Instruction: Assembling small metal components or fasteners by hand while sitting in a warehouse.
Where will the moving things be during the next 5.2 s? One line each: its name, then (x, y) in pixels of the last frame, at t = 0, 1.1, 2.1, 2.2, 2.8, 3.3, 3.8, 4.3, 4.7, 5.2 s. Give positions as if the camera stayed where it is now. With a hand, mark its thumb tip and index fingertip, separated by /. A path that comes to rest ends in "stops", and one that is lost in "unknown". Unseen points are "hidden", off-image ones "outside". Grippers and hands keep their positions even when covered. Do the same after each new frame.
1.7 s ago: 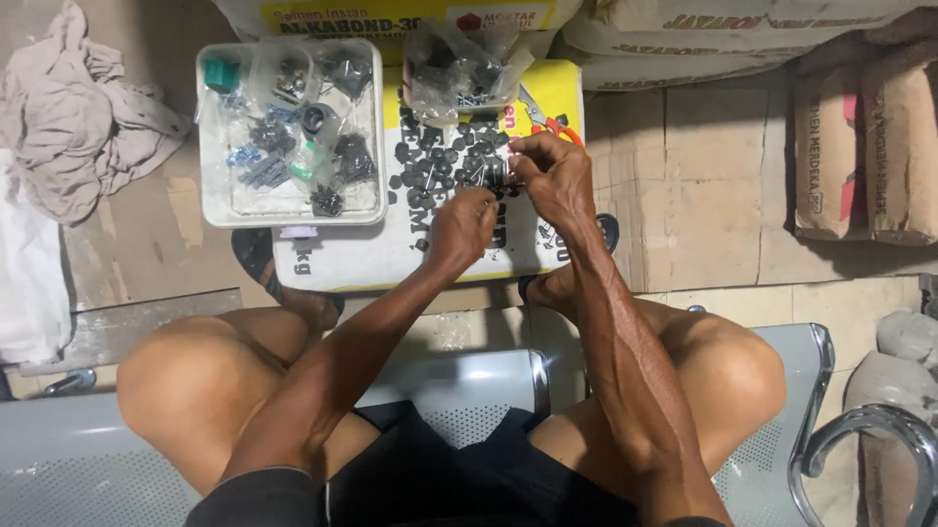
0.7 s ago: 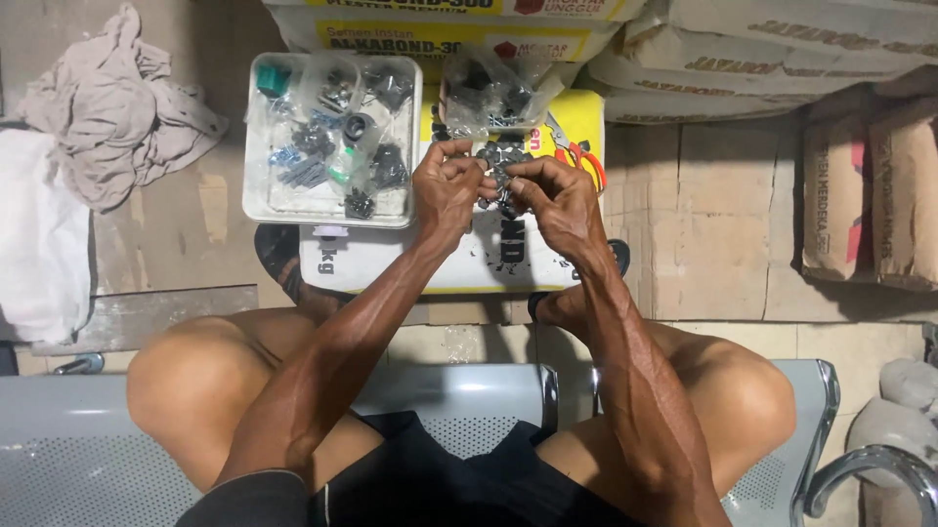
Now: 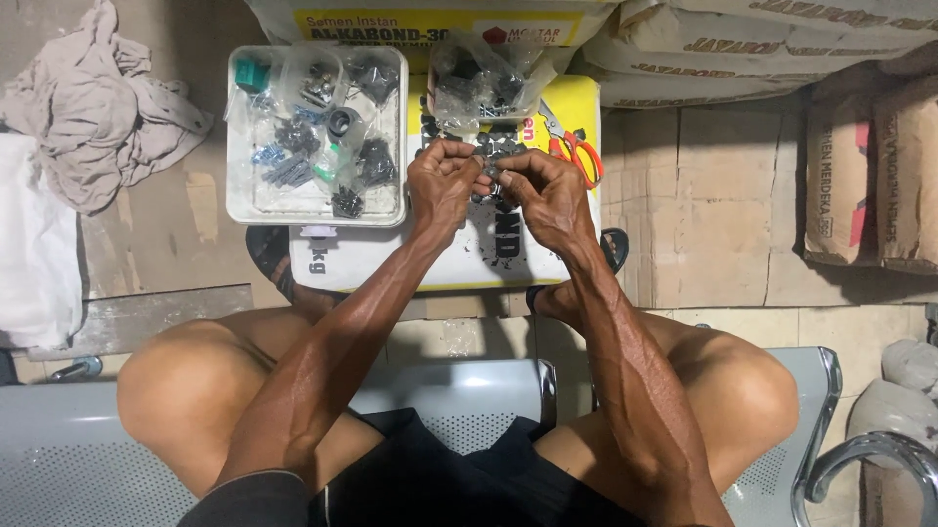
small metal pin with black cap: hidden hidden (575, 204) (574, 209) (558, 204) (524, 180) (505, 163) (516, 162) (476, 160) hidden
left hand: (476, 158)/(473, 152) (468, 184)/(469, 191) (469, 220)/(471, 222) (473, 205)/(477, 208) (477, 194)/(480, 182) (491, 156)/(492, 140) (489, 146)/(490, 140) (501, 160)/(511, 156) (466, 164)/(472, 155) (471, 183)/(476, 184)
right hand: (503, 174)/(496, 165) (479, 177)/(480, 171) (558, 237)/(553, 230) (558, 236)/(553, 233) (556, 205)/(551, 205) (534, 192)/(538, 164) (515, 188)/(510, 166) (510, 171)/(518, 146) (482, 180)/(487, 175) (507, 185)/(508, 174)

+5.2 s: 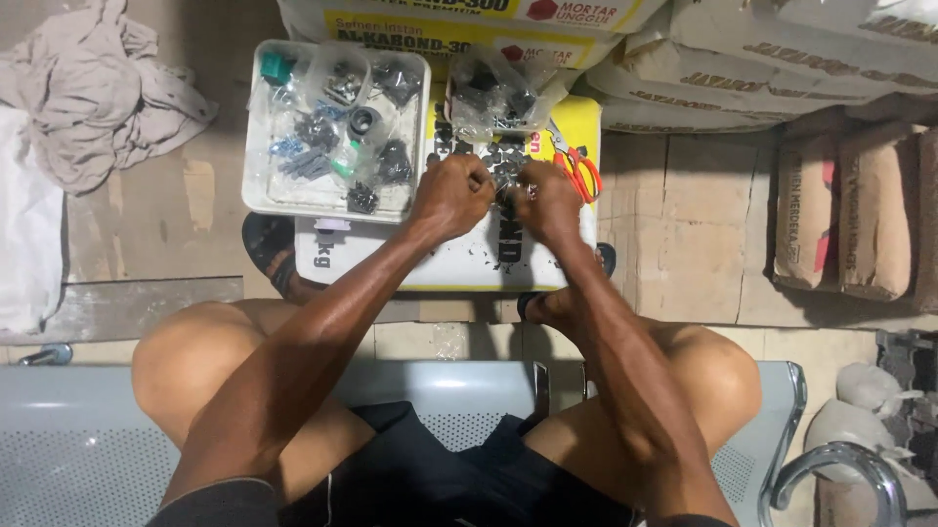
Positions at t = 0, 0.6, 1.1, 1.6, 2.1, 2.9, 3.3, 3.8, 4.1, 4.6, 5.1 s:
small metal pin with black cap: hidden hidden (565, 231) (526, 187) (522, 192) (520, 186) hidden hidden hidden hidden hidden
left hand: (486, 189)/(492, 189) (499, 244)/(505, 249) (505, 237)/(509, 241) (492, 167)/(492, 158) (503, 171)/(501, 165) (503, 183)/(519, 182) (484, 186)/(481, 190) (453, 253)/(448, 260) (430, 258)/(431, 250) (436, 234)/(438, 210) (446, 249)/(449, 239)
right hand: (515, 194)/(518, 184) (565, 259)/(562, 262) (566, 244)/(559, 242) (541, 197)/(532, 181) (537, 198)/(527, 185) (526, 186)/(523, 176) (496, 205)/(495, 202) (561, 251)/(571, 246) (560, 241)/(560, 249) (538, 239)/(532, 238) (522, 232)/(517, 229)

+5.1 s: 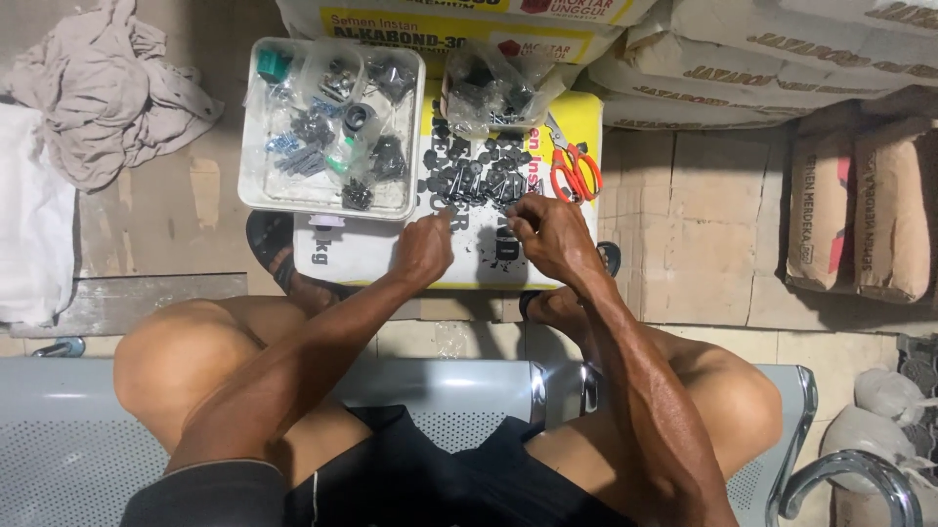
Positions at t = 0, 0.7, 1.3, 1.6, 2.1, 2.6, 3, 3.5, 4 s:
small metal pin with black cap: (509, 212) (502, 201) (494, 199) (496, 199) (505, 175) hidden hidden hidden hidden
left hand: (441, 243)/(444, 233) (478, 192)/(484, 185) (477, 183)/(485, 182) (482, 191)/(494, 196) (492, 171)/(501, 170) (482, 196)/(481, 199) (454, 248)/(448, 249) (480, 236)/(472, 237) (486, 202)/(490, 199)
right hand: (513, 224)/(508, 221) (508, 204)/(500, 194) (504, 202)/(497, 197) (505, 203)/(498, 198) (516, 175)/(509, 157) (492, 193)/(488, 192) (571, 166)/(568, 162) (553, 218)/(549, 207) (547, 194)/(539, 184)

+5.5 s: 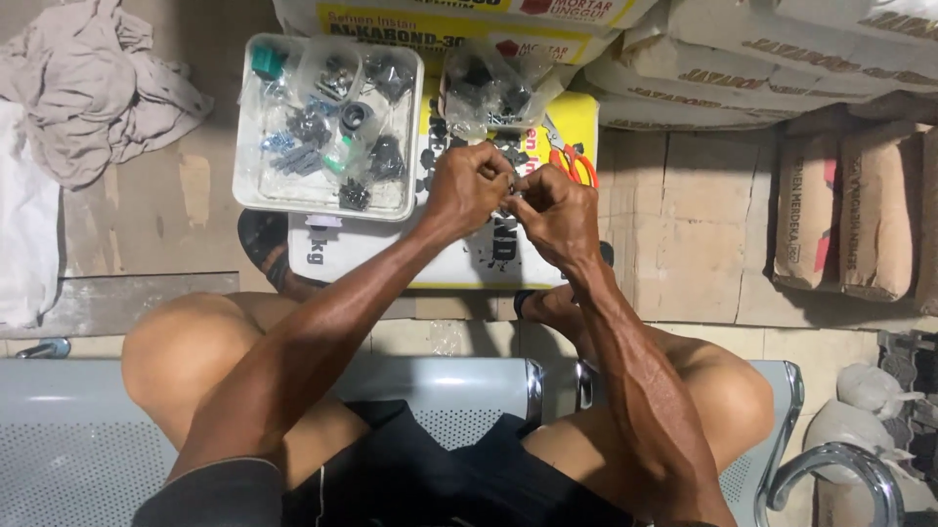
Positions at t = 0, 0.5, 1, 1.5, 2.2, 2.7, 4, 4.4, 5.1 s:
small metal pin with black cap: hidden hidden hidden (532, 206) (519, 196) (519, 198) (528, 176) (522, 201) hidden
left hand: (504, 178)/(509, 178) (489, 179)/(493, 177) (488, 201)/(496, 193) (472, 238)/(484, 237) (503, 195)/(514, 188) (503, 198)/(508, 203) (518, 173)/(501, 167) (509, 198)/(505, 202) (475, 231)/(474, 231)
right hand: (507, 199)/(516, 191) (548, 255)/(545, 245) (545, 239)/(550, 231) (545, 210)/(534, 204) (530, 193)/(526, 192) (528, 202)/(527, 194) (526, 176)/(534, 179) (519, 215)/(523, 211) (541, 235)/(540, 229)

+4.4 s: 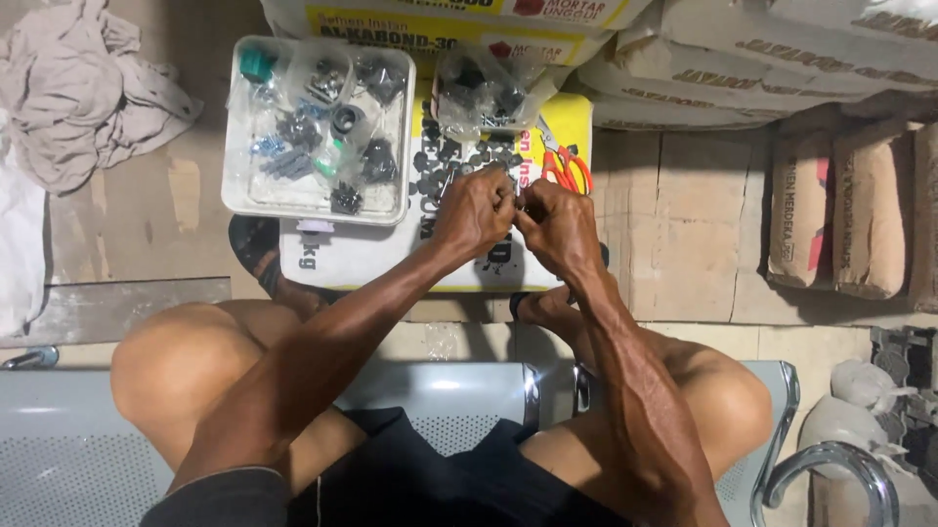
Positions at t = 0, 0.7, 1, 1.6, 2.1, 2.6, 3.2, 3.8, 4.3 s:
left hand: (505, 199)/(501, 202) (472, 232)/(471, 232) (480, 232)/(476, 233) (494, 214)/(497, 207) (492, 187)/(499, 191) (497, 190)/(503, 198) (506, 195)/(514, 194) (487, 165)/(497, 168) (480, 168)/(482, 168)
right hand: (516, 216)/(520, 213) (538, 236)/(537, 230) (522, 211)/(524, 195) (528, 204)/(527, 194) (528, 187)/(524, 172) (521, 192)/(516, 183) (517, 214)/(523, 206) (529, 254)/(536, 250) (532, 224)/(535, 217)

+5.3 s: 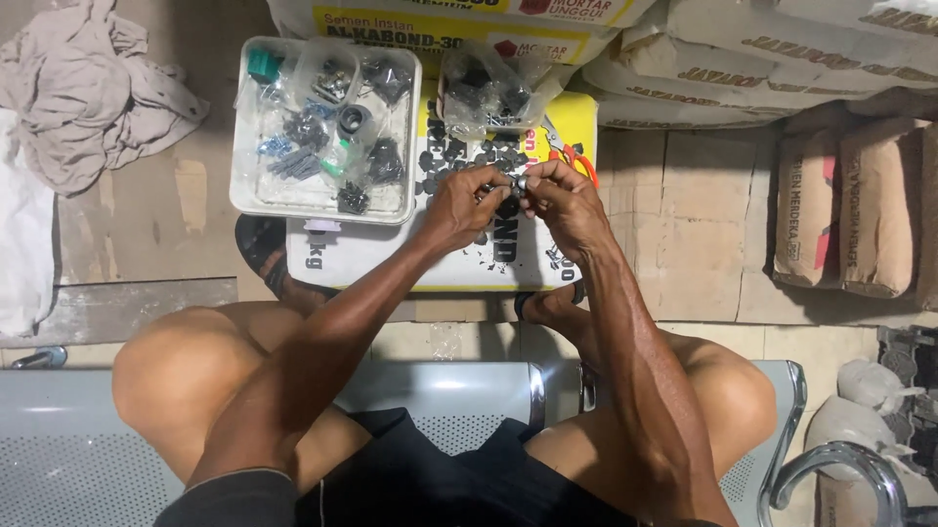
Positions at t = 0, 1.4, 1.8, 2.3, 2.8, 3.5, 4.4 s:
small metal pin with black cap: hidden hidden (537, 200) (522, 216) (513, 219) (522, 205) hidden
left hand: (500, 192)/(508, 185) (505, 188)/(503, 195) (474, 225)/(476, 226) (473, 240)/(477, 239) (485, 196)/(489, 197) (502, 183)/(504, 180) (471, 251)/(469, 243)
right hand: (528, 182)/(526, 173) (512, 206)/(518, 199) (537, 212)/(545, 205) (522, 220)/(528, 208) (516, 226)/(521, 209) (525, 209)/(531, 197) (510, 205)/(508, 209)

